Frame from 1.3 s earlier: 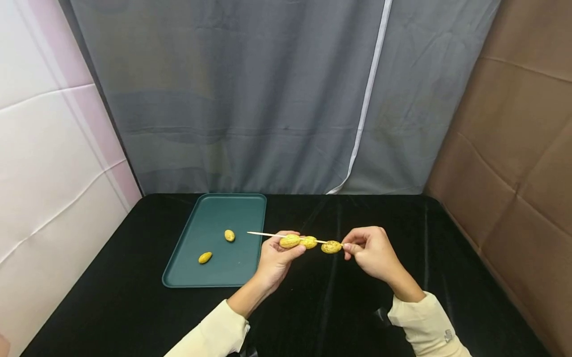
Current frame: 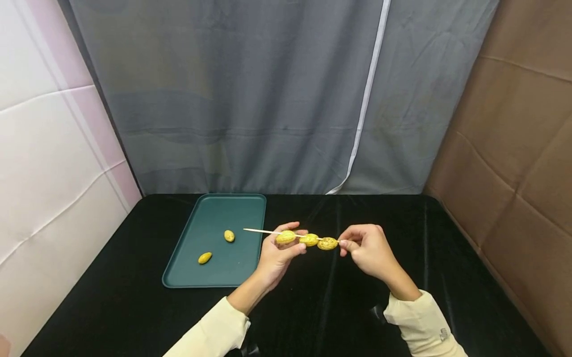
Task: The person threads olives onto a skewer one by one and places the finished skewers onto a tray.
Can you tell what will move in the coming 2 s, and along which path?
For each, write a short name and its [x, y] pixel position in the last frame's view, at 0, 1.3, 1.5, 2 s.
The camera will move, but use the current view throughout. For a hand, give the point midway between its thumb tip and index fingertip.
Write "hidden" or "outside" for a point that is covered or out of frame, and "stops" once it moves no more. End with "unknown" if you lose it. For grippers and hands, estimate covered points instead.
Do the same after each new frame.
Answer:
yellow olive: [285, 237] [300, 240] stops
left hand: [290, 235] [289, 240] [290, 242] [268, 242]

